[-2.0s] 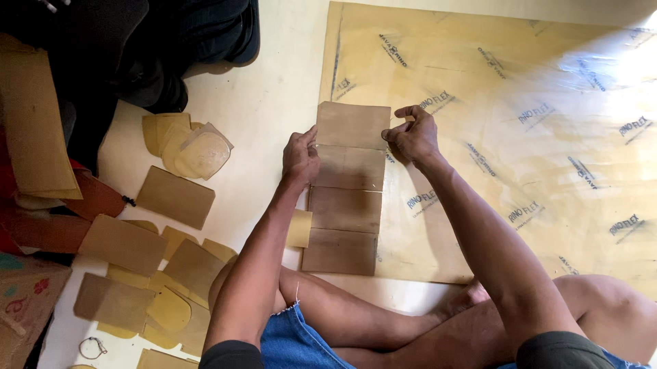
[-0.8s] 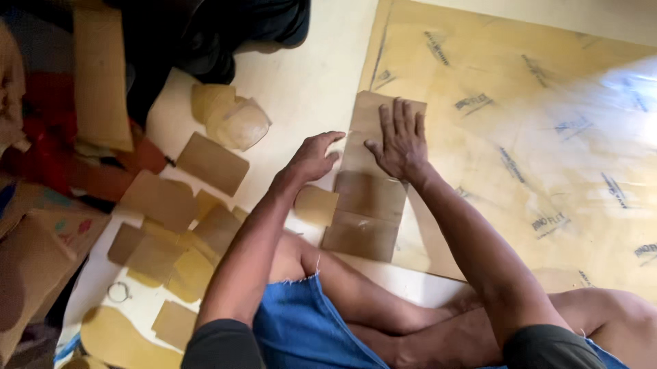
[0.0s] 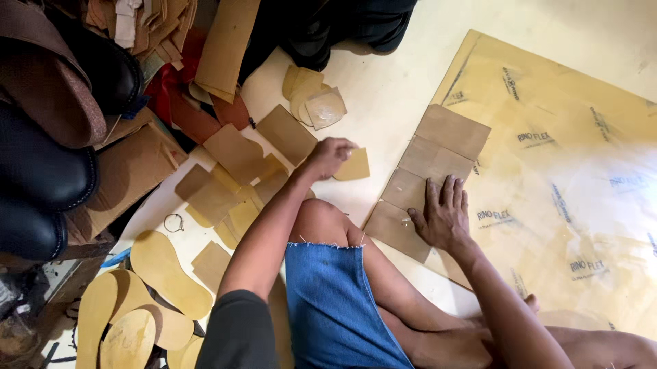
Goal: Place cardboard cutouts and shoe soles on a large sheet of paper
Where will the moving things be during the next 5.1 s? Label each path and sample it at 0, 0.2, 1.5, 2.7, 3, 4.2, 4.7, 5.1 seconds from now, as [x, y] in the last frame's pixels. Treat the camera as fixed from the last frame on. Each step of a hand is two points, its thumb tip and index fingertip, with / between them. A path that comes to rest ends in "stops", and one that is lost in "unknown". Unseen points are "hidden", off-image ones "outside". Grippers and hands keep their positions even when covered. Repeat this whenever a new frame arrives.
small yellow heel piece: [351, 164] [354, 146] [384, 170] [349, 248] [361, 225] [385, 238] [366, 223] [373, 243]
small yellow heel piece: hidden hidden [407, 163] [469, 171] [429, 228] [395, 227] [392, 229] [375, 240]
left hand: [351, 156]/[356, 148] [351, 134]/[358, 127] [374, 162]/[378, 159] [350, 255]/[352, 237] [361, 234]/[352, 212] [394, 255]/[391, 216] [344, 207]/[372, 212] [381, 231]/[390, 225]
right hand: [407, 211]/[430, 182] [411, 211]/[431, 185] [420, 161]/[408, 168] [496, 132]/[480, 153] [426, 177]/[413, 177] [423, 189]/[400, 198] [392, 183]/[386, 171] [368, 193]/[355, 183]

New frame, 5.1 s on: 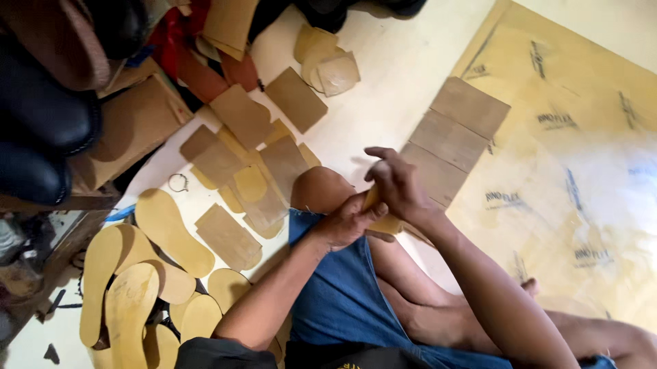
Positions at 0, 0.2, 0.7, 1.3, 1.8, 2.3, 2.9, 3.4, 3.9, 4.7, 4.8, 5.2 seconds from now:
brown rectangular cardboard cutout: [296, 99] [296, 99] [296, 99] [292, 95] [267, 93] [394, 133] [491, 86] [499, 67] stops
small yellow heel piece: [381, 212] [380, 201] [350, 99] [345, 94] [345, 94] hidden hidden hidden hidden hidden hidden hidden
small yellow heel piece: [383, 210] [382, 199] [352, 99] [347, 95] stops
left hand: [390, 201]/[400, 196] [382, 192]/[388, 184] [332, 81]/[338, 85] [319, 118]/[301, 93] [255, 105]/[262, 104] [340, 123]/[352, 116] [448, 88]/[446, 73] [447, 70]/[459, 58] [442, 75]/[456, 60] stops
right hand: [380, 162]/[367, 151] [436, 141]/[401, 142] [416, 182]/[408, 186] [410, 182]/[404, 189] [410, 184]/[405, 191] [447, 166]/[431, 154] [509, 111]/[526, 103] [516, 94]/[528, 83] [509, 93]/[525, 84] stops

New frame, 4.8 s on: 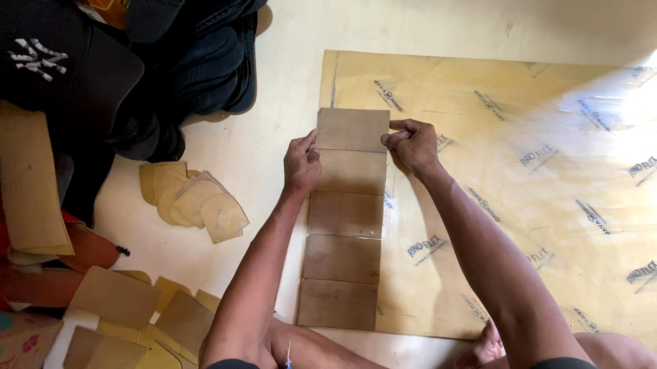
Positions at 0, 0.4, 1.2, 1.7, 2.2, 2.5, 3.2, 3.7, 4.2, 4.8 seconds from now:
left hand: [313, 150]/[315, 130] [313, 153]/[316, 131] [314, 155]/[317, 134] [318, 156]/[323, 139] [322, 161]/[325, 143] [321, 153]/[320, 143] [318, 146]/[315, 138] [314, 154]/[314, 138] stops
right hand: [382, 139]/[389, 125] [378, 141]/[387, 125] [380, 138]/[390, 126] [382, 139]/[388, 125] [386, 140]/[388, 126] [384, 139]/[391, 128] [384, 139]/[392, 130] [384, 139]/[388, 127] [377, 142]/[384, 138] [373, 134]/[381, 122]

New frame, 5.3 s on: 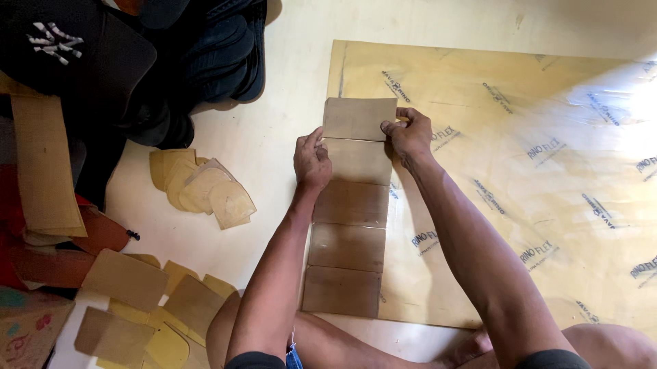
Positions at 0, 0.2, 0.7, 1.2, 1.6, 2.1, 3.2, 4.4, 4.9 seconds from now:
left hand: [322, 144]/[321, 129] [322, 146]/[322, 130] [321, 147]/[322, 130] [322, 146]/[324, 130] [339, 153]/[330, 135] [339, 153]/[331, 137] [332, 131]/[330, 128] [335, 146]/[332, 143] [329, 137]/[331, 146]
right hand: [382, 125]/[390, 113] [384, 125]/[392, 113] [386, 126]/[394, 115] [383, 129]/[393, 118] [380, 130]/[392, 119] [381, 130]/[391, 119] [383, 127]/[396, 123] [327, 131]/[330, 115] [375, 140]/[371, 129]

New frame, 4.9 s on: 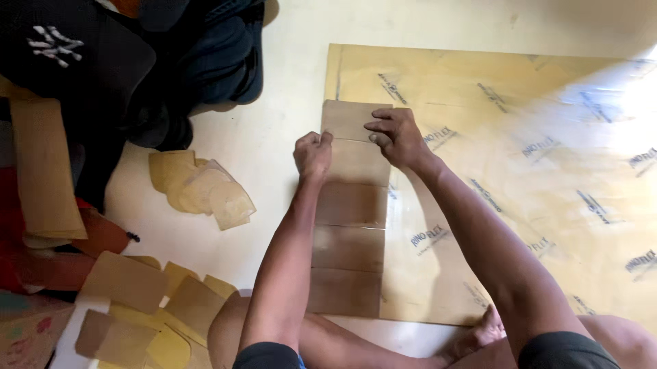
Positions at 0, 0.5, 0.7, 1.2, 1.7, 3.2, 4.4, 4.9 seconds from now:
brown rectangular cardboard cutout: [357, 122] [352, 144] stops
brown rectangular cardboard cutout: [196, 306] [196, 306] [196, 306] [196, 306] [196, 306] [196, 306] [187, 316] [321, 287]
left hand: [326, 136]/[328, 145] [350, 156]/[335, 133] [353, 162]/[337, 136] [355, 178]/[341, 149] [370, 173]/[366, 143] [312, 228]/[299, 212] [174, 309]/[159, 290] [289, 295]/[282, 286]
right hand: [370, 138]/[367, 128] [358, 172]/[373, 137] [354, 181]/[372, 142] [355, 190]/[376, 157] [360, 186]/[374, 152] [392, 292]/[392, 264] [374, 294]/[394, 271] [352, 265]/[334, 274]

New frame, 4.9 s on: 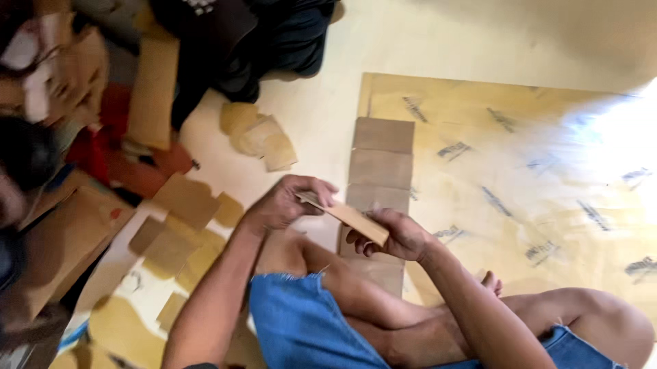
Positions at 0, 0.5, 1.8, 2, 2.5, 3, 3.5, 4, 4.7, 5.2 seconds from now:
brown rectangular cardboard cutout: [347, 217] [384, 93] [383, 110] [388, 101] [385, 99] [385, 101] [385, 102] stops
left hand: [325, 211]/[322, 201] [362, 139]/[354, 117] [354, 116]/[349, 107] [359, 121]/[359, 105] [356, 120]/[361, 101] [355, 123]/[362, 103] [357, 126]/[361, 110] [361, 131]/[365, 117] [366, 106]/[364, 95] [368, 108]/[369, 101]
right hand: [373, 210]/[356, 218] [391, 110]/[400, 99] [405, 114]/[418, 102] [410, 105]/[420, 93] [411, 103]/[420, 91] [409, 107]/[416, 97] [410, 109]/[415, 98] stops

